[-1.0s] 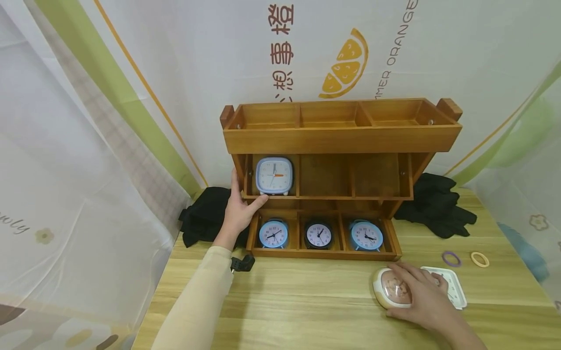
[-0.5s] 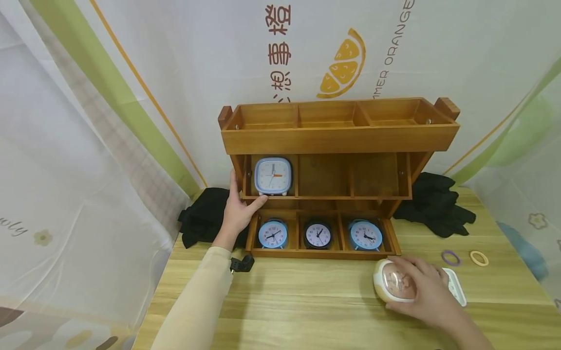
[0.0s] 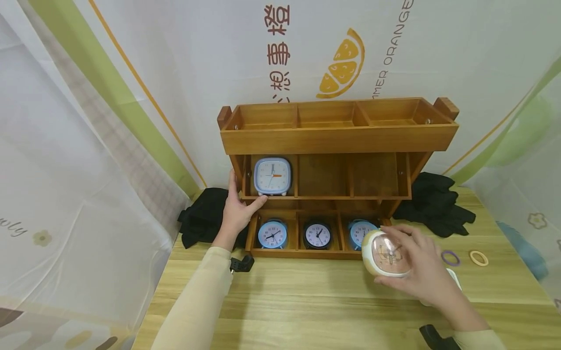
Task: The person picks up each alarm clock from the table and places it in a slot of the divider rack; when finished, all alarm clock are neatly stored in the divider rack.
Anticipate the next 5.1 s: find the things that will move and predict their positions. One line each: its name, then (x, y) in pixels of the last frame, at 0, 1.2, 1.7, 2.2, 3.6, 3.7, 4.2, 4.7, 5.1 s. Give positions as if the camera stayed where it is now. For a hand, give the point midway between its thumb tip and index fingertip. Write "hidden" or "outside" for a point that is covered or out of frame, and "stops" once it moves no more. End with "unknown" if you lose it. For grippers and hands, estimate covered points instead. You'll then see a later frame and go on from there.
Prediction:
cream oval alarm clock with pink face: (386, 254) (331, 181) (321, 175) stops
white square alarm clock: (449, 282) (449, 282) (449, 282) (449, 282) (449, 282) (449, 282) (449, 282) (429, 279) (430, 281)
right hand: (379, 256) (326, 185) (315, 179) (317, 173) (350, 215) (359, 219) (403, 255) (420, 278) (429, 282)

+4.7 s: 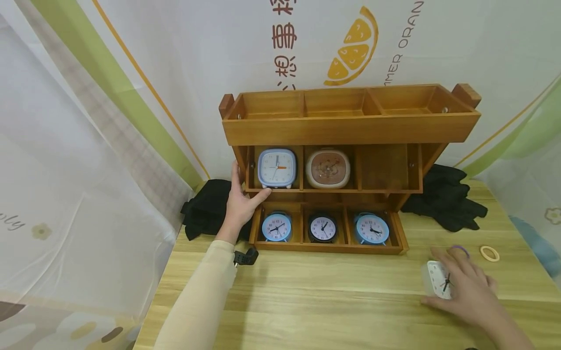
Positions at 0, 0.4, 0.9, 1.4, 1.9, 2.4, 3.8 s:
white square alarm clock: (444, 280) (445, 282) (445, 278) (444, 245) (431, 211) (405, 185) (386, 168)
right hand: (429, 274) (438, 278) (436, 278) (434, 248) (417, 214) (395, 189) (380, 165)

